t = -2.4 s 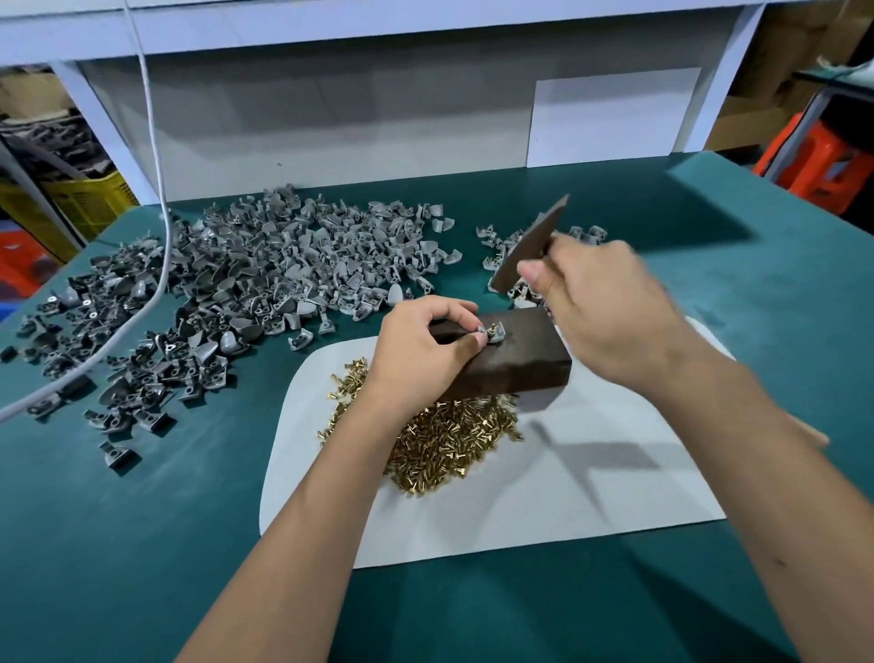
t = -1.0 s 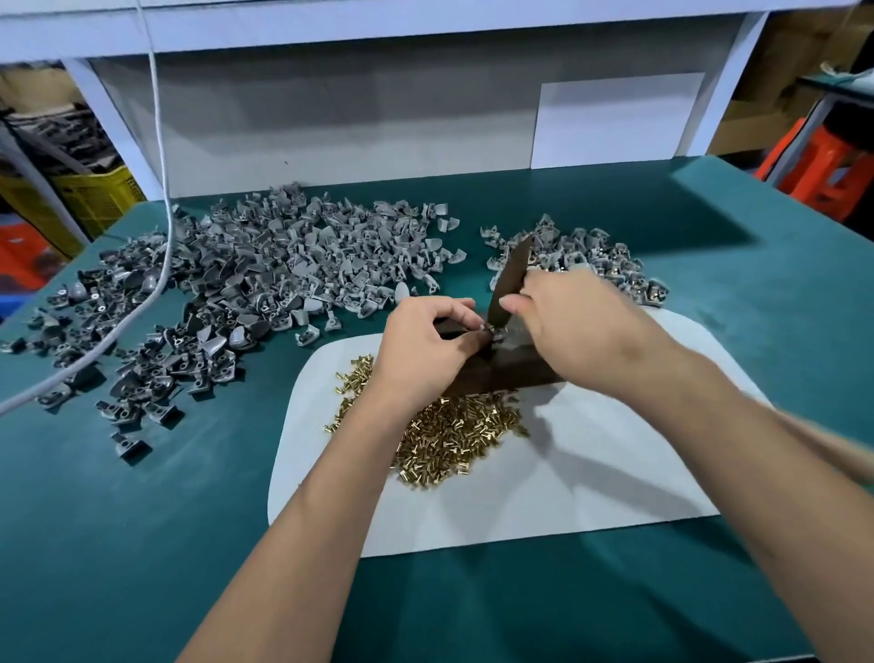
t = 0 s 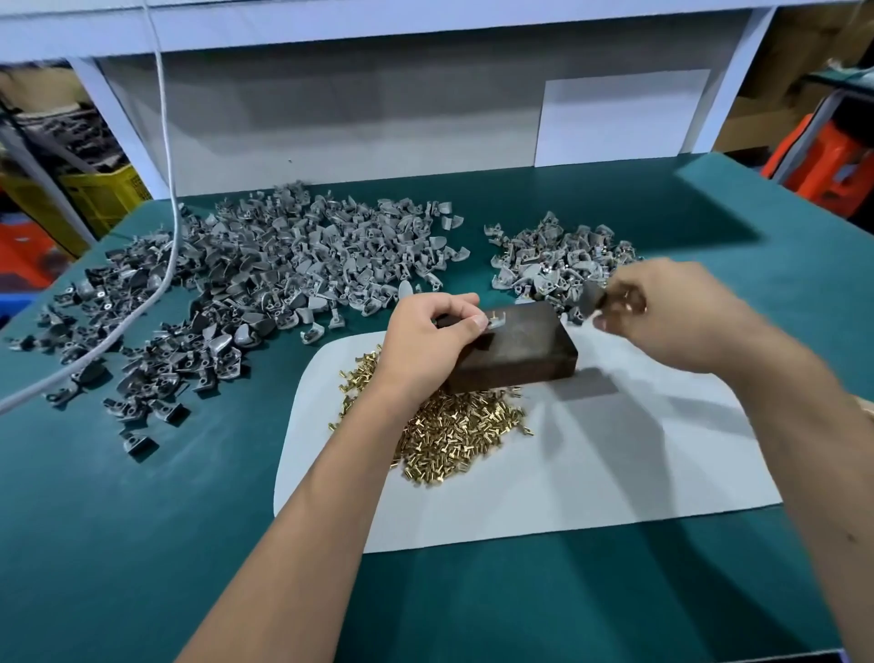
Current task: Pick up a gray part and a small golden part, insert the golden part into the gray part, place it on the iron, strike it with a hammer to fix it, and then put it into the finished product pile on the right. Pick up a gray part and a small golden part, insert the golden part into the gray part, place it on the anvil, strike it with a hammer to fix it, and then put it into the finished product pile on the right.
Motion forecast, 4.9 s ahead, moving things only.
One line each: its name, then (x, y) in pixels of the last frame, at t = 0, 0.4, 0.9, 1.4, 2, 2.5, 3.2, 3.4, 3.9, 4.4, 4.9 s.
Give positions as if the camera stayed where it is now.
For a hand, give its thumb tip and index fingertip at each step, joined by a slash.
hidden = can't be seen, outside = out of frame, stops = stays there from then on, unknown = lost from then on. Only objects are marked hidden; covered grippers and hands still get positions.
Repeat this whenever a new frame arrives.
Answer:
hammer with wooden handle: (593, 298) (651, 370) stops
small gray part: hidden hidden hidden hidden (317, 330) (332, 289) (437, 285) (439, 283) (473, 305) (474, 314) (483, 314)
small golden pin: hidden hidden hidden hidden hidden hidden (521, 304) (528, 294) (489, 306) (481, 311) (490, 313)
left hand: (483, 322)/(488, 327) (482, 319)/(489, 323) (334, 270)/(341, 269) (287, 330)/(284, 318) (297, 338)/(309, 328) (335, 295)/(336, 283) (430, 290)/(428, 277) (429, 283)/(435, 280) (462, 294)/(466, 275) (470, 299)/(479, 299) (474, 328)/(483, 291)
right hand: (597, 321)/(616, 322) (571, 329)/(570, 318) (510, 276)/(538, 283) (284, 488)/(295, 469) (338, 425)/(344, 433) (423, 347)/(419, 342) (528, 299)/(520, 291) (538, 297)/(528, 287) (498, 308)/(496, 284) (487, 313)/(492, 292) (495, 317)/(505, 293)

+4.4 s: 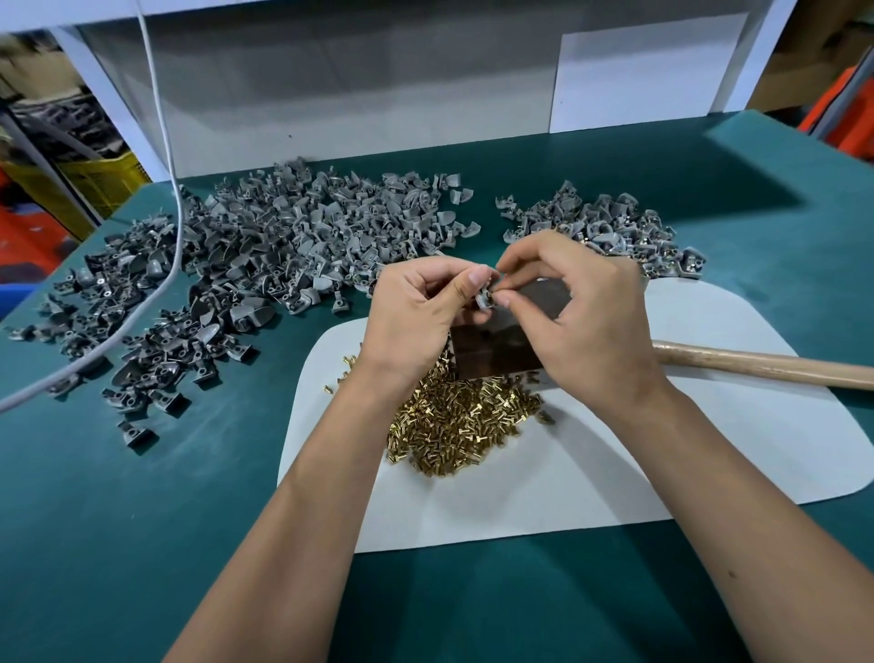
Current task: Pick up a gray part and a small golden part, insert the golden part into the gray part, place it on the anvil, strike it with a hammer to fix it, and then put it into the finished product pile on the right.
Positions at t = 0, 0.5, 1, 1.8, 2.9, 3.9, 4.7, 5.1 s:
hammer with wooden handle: (686, 355) (686, 355) (686, 355) (686, 355) (686, 355) (686, 355) (621, 333) (571, 220)
small gray part: (486, 294) (496, 294) (504, 304) (499, 287) (511, 273) (515, 284) (516, 307) (518, 306)
small golden pin: (494, 290) (504, 292) (511, 307) (507, 289) hidden hidden (514, 301) (515, 302)
left hand: (481, 277)/(491, 277) (486, 309)/(496, 268) (496, 323)/(503, 282) (493, 303)/(497, 269) (508, 291)/(508, 271) (515, 307)/(513, 282) (500, 302)/(509, 301) (502, 309)/(505, 304)
right hand: (501, 292)/(506, 269) (510, 297)/(521, 269) (519, 311)/(531, 284) (519, 293)/(525, 265) (528, 270)/(523, 273) (544, 269)/(527, 285) (640, 351)/(659, 349) (570, 248)/(584, 276)

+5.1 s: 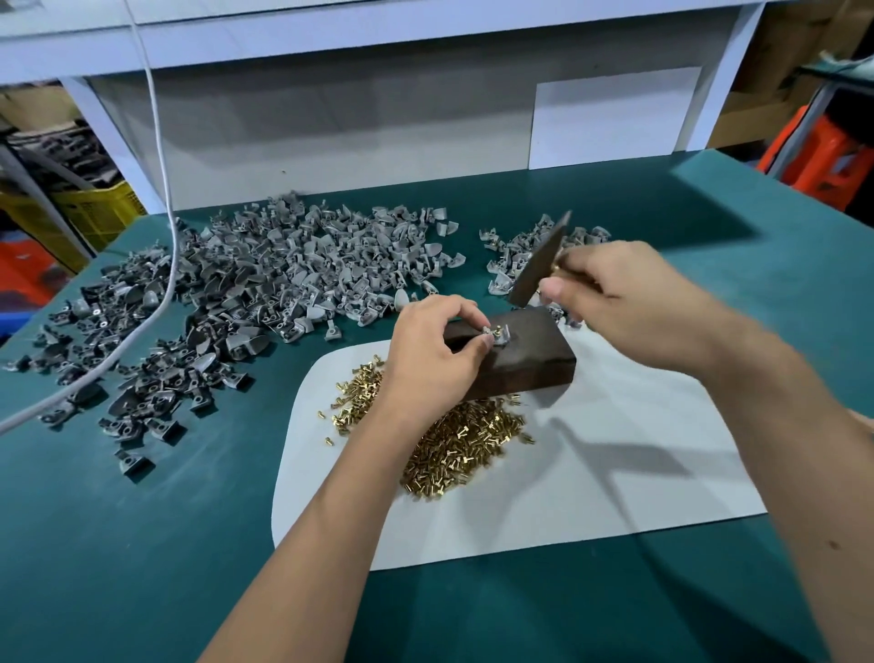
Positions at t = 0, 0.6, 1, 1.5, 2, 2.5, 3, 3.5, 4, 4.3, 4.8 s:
hammer with wooden handle: (541, 261) (528, 267) (534, 241) (507, 287) (506, 292) (519, 260) (582, 288) (591, 365) stops
small golden pin: hidden hidden hidden hidden hidden hidden hidden hidden hidden (346, 524) (362, 500)
left hand: (486, 336)/(488, 332) (487, 338)/(491, 335) (484, 337)/(488, 337) (485, 338)/(489, 337) (485, 338)/(490, 334) (486, 337)/(489, 334) (484, 330)/(489, 333) (482, 325)/(489, 333) (405, 305)/(409, 306) (348, 345)/(363, 326) (319, 327)/(314, 321)
right hand: (545, 281)/(558, 306) (536, 273)/(559, 297) (526, 262)/(536, 276) (516, 287)/(536, 306) (511, 304)/(528, 319) (529, 269)/(552, 288) (578, 305)/(616, 315) (567, 321)/(556, 310) (531, 289)/(551, 284) (516, 299)/(519, 274) (329, 537)/(337, 518)

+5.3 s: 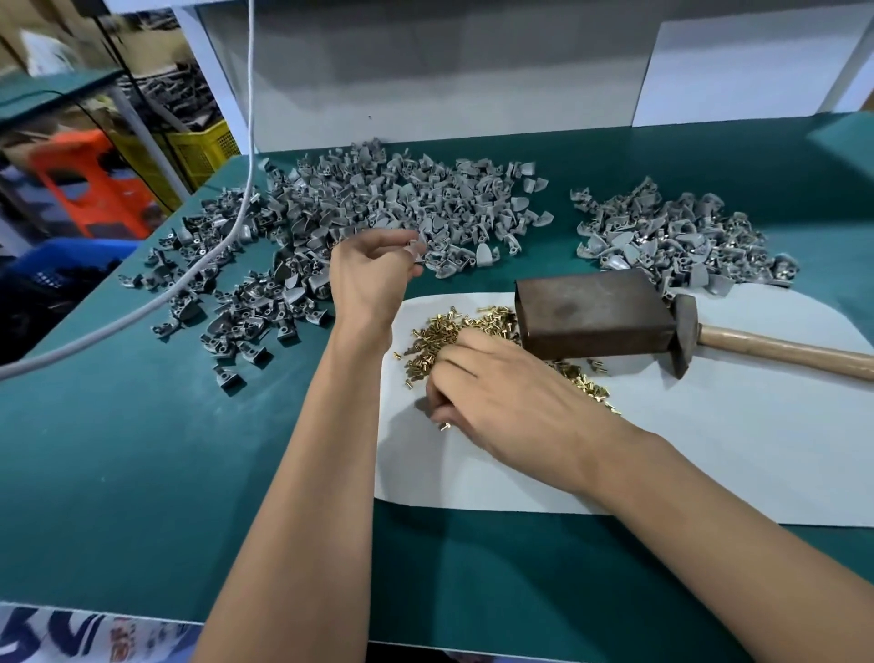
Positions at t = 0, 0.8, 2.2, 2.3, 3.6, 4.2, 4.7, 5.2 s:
small gray part: (417, 249) (494, 243) (578, 275) (580, 276) (586, 263) (587, 276) (593, 267) (578, 272)
small golden pin: (444, 427) (522, 295) (579, 283) (581, 284) hidden hidden hidden hidden
left hand: (410, 257)/(417, 243) (482, 252)/(487, 227) (571, 292)/(572, 265) (572, 293)/(573, 265) (575, 281)/(579, 258) (581, 286)/(585, 273) (585, 290)/(594, 269) (584, 284)/(576, 247)
right hand: (422, 401)/(436, 400) (541, 291)/(527, 286) (592, 285)/(603, 263) (595, 283)/(605, 266) (610, 256)/(604, 257) (606, 273)/(601, 272) (613, 266)/(608, 268) (606, 266)/(597, 267)

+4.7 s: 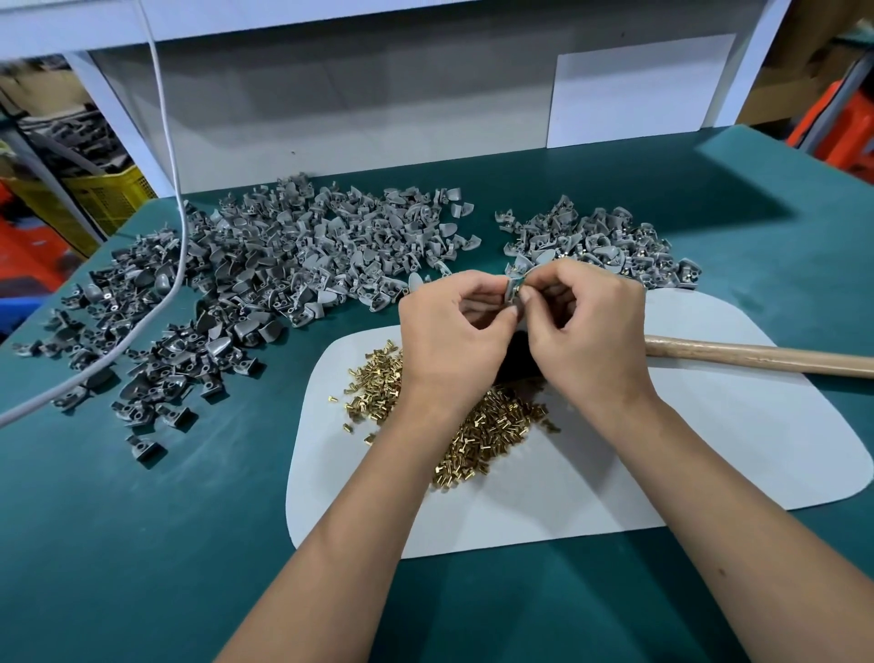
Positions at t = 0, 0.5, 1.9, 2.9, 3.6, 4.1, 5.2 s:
hammer with wooden handle: (672, 347) (672, 347) (590, 257) (549, 274) (549, 273) (573, 209) (621, 324)
small gray part: (515, 290) (502, 296) (521, 319) (520, 325) (519, 324) (520, 320) (517, 313)
left hand: (511, 312)/(516, 292) (509, 307)/(498, 272) (509, 325)/(514, 318) (509, 330)/(513, 318) (508, 330)/(514, 317) (507, 330)/(515, 317) (506, 318)/(518, 312)
right hand: (533, 288)/(528, 290) (526, 289)/(518, 290) (576, 274)/(598, 301) (539, 281)/(554, 296) (546, 288)/(563, 303) (563, 235)/(575, 254) (631, 337)/(636, 333)

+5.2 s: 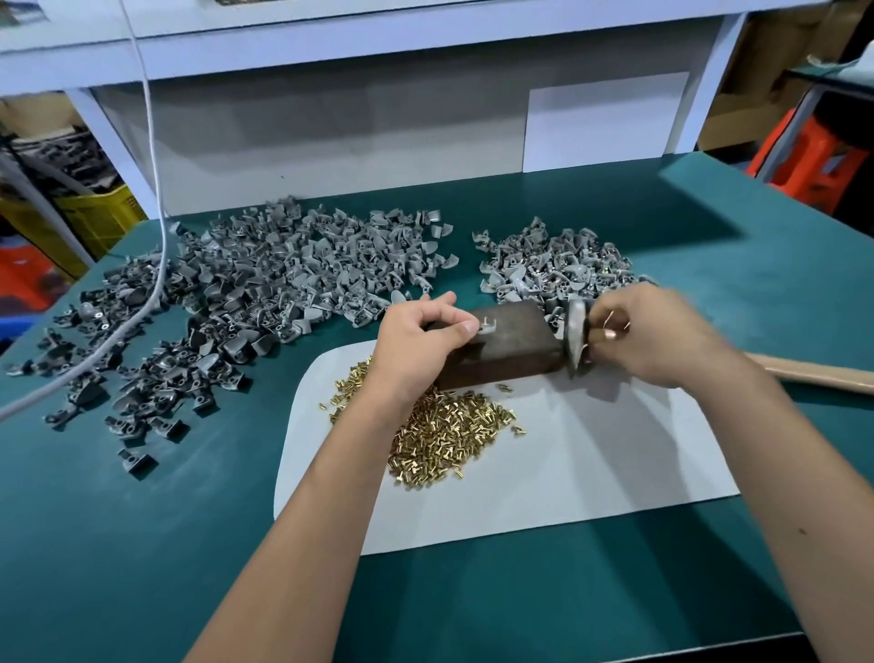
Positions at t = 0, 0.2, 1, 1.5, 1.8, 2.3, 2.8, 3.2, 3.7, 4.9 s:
hammer with wooden handle: (579, 335) (572, 353) (581, 357) stops
small gray part: hidden hidden hidden hidden hidden (359, 340) (353, 333) (355, 341) (413, 295) (470, 312)
small golden pin: hidden hidden hidden hidden hidden hidden hidden hidden (443, 322) (475, 319)
left hand: (477, 331)/(487, 326) (479, 332)/(487, 327) (396, 299)/(402, 305) (351, 336)/(363, 320) (347, 340)/(366, 332) (352, 347)/(365, 335) (350, 341)/(352, 324) (356, 348)/(355, 336) (413, 307)/(414, 289) (464, 329)/(465, 306)
right hand: (591, 347)/(594, 343) (588, 360)/(586, 358) (548, 285)/(553, 263) (471, 328)/(471, 322) (379, 436)/(380, 412) (322, 449)/(327, 453) (358, 427)/(361, 425) (367, 397)/(369, 402) (450, 319)/(456, 310) (486, 321)/(484, 313)

